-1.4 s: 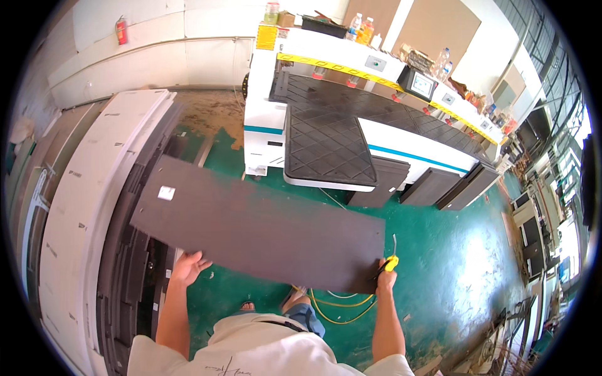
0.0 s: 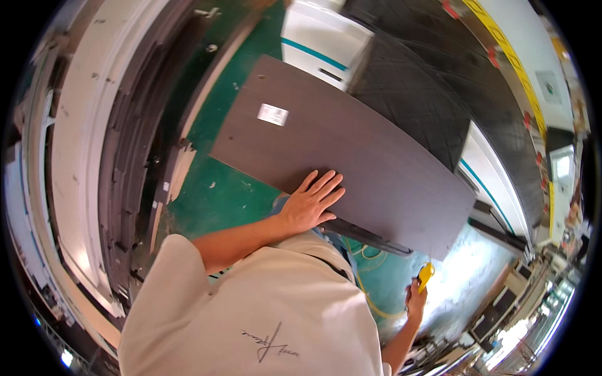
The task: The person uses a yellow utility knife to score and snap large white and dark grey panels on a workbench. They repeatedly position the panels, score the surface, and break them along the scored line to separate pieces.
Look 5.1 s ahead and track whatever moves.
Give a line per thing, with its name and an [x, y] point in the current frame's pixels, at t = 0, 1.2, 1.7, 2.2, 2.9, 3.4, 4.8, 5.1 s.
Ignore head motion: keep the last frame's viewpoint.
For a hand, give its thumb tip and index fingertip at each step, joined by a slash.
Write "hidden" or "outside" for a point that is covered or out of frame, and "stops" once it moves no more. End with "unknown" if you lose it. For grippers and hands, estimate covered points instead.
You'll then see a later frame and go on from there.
dark grey panel with white label: [353, 160] [356, 152] [370, 166] [391, 184] [410, 200] [370, 171] [431, 137] [404, 157]
yellow air blow gun with hose: [425, 274] [325, 123] [396, 199] [449, 250] [431, 299] [403, 277] [423, 249] [412, 266]
left hand: [331, 216]/[340, 187] [263, 80]/[255, 68] [362, 124]/[364, 98] [432, 187]/[441, 165] [418, 262]/[431, 255] [270, 150]/[264, 127] [462, 120]/[468, 102] [431, 126]/[426, 110]
right hand: [416, 280]/[413, 277] [340, 141]/[345, 132] [401, 213]/[406, 203] [449, 257]/[446, 253] [429, 306]/[424, 304] [409, 289]/[401, 282] [418, 263]/[412, 258] [419, 274]/[408, 278]

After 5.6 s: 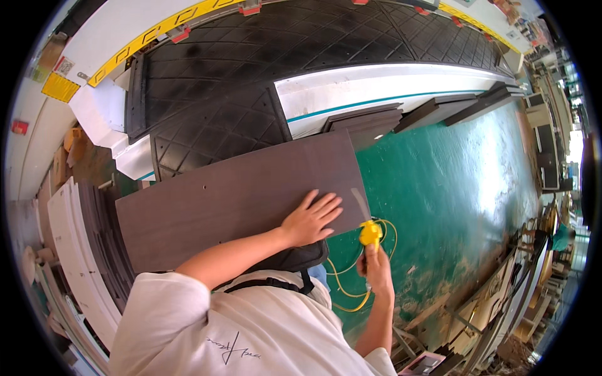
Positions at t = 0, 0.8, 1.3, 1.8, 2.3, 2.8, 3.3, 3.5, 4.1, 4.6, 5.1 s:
dark grey panel with white label: [245, 205] [211, 214] [197, 212] [172, 221] [192, 222] [205, 216] [237, 209] [231, 211] [187, 239] [193, 203] [193, 209]
yellow air blow gun with hose: [371, 234] [265, 212] [145, 213] [180, 258] [236, 264] [277, 280] [374, 277] [328, 288] [254, 307] [320, 283] [216, 215]
left hand: [329, 229]/[336, 206] [198, 185]/[185, 172] [122, 211]/[129, 212] [144, 256]/[135, 249] [181, 251]/[170, 235] [233, 254]/[226, 235] [144, 265]/[137, 252] [163, 269]/[160, 249] [154, 278]/[158, 260] [133, 186]/[133, 196] [198, 245]/[197, 230]
right hand: [375, 243]/[366, 249] [273, 215]/[271, 222] [147, 217]/[155, 224] [174, 245]/[188, 251] [238, 257]/[249, 263] [285, 285]/[291, 270] [368, 291]/[378, 278] [338, 303]/[344, 288] [260, 316]/[264, 299] [312, 300]/[319, 286] [213, 239]/[218, 220]

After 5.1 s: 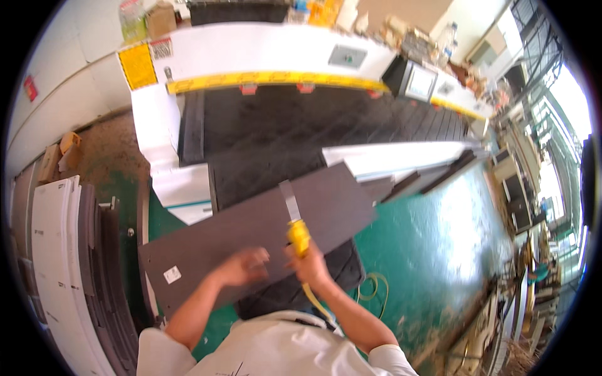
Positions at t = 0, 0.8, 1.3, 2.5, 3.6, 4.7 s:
dark grey panel with white label: [263, 235] [279, 231] [279, 231] [285, 231] [176, 264] [234, 252]
yellow air blow gun with hose: [299, 237] [210, 343] [220, 330] [211, 288] [116, 371] [154, 311]
small flat metal scraper blade: hidden hidden [358, 64] [355, 162] [148, 233] [170, 305]
left hand: [261, 269]/[262, 255] [226, 334]/[219, 328] [236, 325]/[225, 324] [242, 297]/[211, 298] [116, 362]/[116, 361] [163, 311]/[164, 304]
right hand: [294, 257]/[296, 243] [360, 50]/[361, 36] [372, 59]/[372, 59] [357, 164]/[359, 165] [149, 237]/[153, 235] [177, 312]/[177, 311]

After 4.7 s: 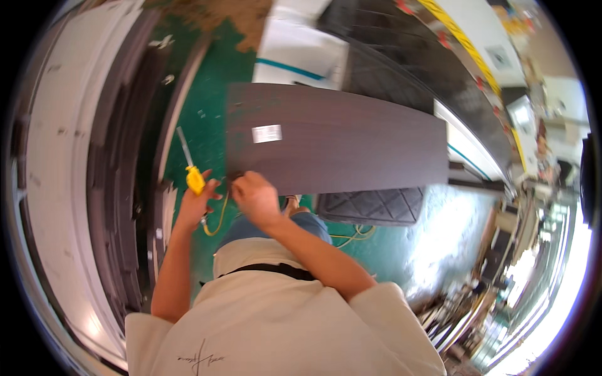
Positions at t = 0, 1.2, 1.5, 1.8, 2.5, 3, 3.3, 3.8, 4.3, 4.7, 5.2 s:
dark grey panel with white label: [343, 141] [350, 149] [351, 151] [348, 150] [336, 140] stops
yellow air blow gun with hose: [195, 180] [237, 184] [249, 178] [256, 173] [261, 184] [176, 223] [181, 214] [278, 235] [391, 215] [414, 209] [400, 188]
small flat metal scraper blade: [234, 178] hidden hidden hidden [418, 174] [365, 169] [367, 173] [350, 193] [427, 194] [440, 191] [524, 92]
left hand: [213, 182]/[209, 173] [262, 188]/[237, 191] [272, 185]/[247, 187] [278, 181]/[251, 187] [275, 191]/[254, 192] [179, 224]/[177, 215] [192, 225]/[178, 204] [284, 247]/[260, 241] [399, 228]/[378, 224] [423, 217]/[404, 214] [412, 196]/[390, 205]
right hand: [240, 189]/[241, 189] [438, 143]/[438, 139] [442, 131]/[442, 130] [441, 199]/[441, 198] [419, 179]/[420, 180] [365, 177]/[366, 176] [364, 181]/[364, 183] [352, 195]/[351, 189] [425, 196]/[424, 194] [439, 192]/[438, 190] [523, 96]/[523, 94]

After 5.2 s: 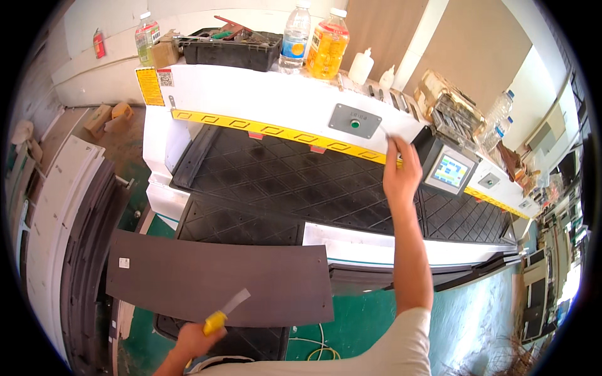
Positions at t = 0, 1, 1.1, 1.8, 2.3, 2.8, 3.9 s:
dark grey panel with white label: [218, 282] [218, 282] [218, 282] [234, 267] [227, 254] [260, 248] [278, 235]
yellow air blow gun with hose: [214, 323] [178, 307] [170, 312] [235, 284] [301, 330] [259, 373] [314, 287]
left hand: [222, 333]/[209, 337] [172, 307]/[183, 310] [163, 312]/[177, 313] [117, 265]/[126, 269] [132, 311]/[140, 309] [238, 366]/[232, 358] [269, 345]/[256, 320]
right hand: [390, 148]/[390, 144] [185, 315]/[182, 313] [178, 317]/[176, 320] [239, 285]/[251, 305] [308, 340]/[309, 336] outside [304, 297]/[310, 295]

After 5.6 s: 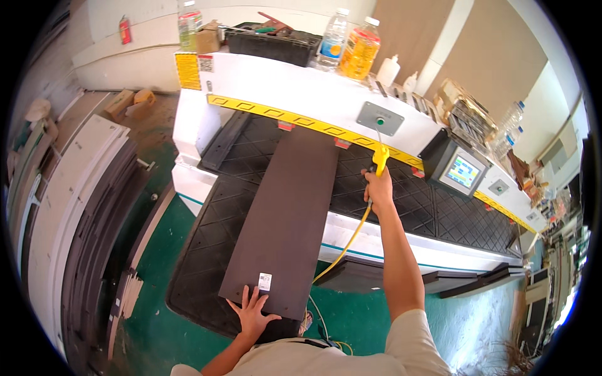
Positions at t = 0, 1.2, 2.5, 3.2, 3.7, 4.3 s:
yellow air blow gun with hose: [380, 158] [455, 296] [344, 339] [342, 327] [458, 356] outside
left hand: [280, 317]/[265, 299] [274, 315]/[259, 294] [265, 310]/[240, 287] [248, 305]/[220, 283] stops
right hand: [367, 174]/[371, 167] [446, 294]/[445, 297] [348, 355]/[346, 347] [342, 344]/[335, 337] [449, 366]/[438, 371] outside

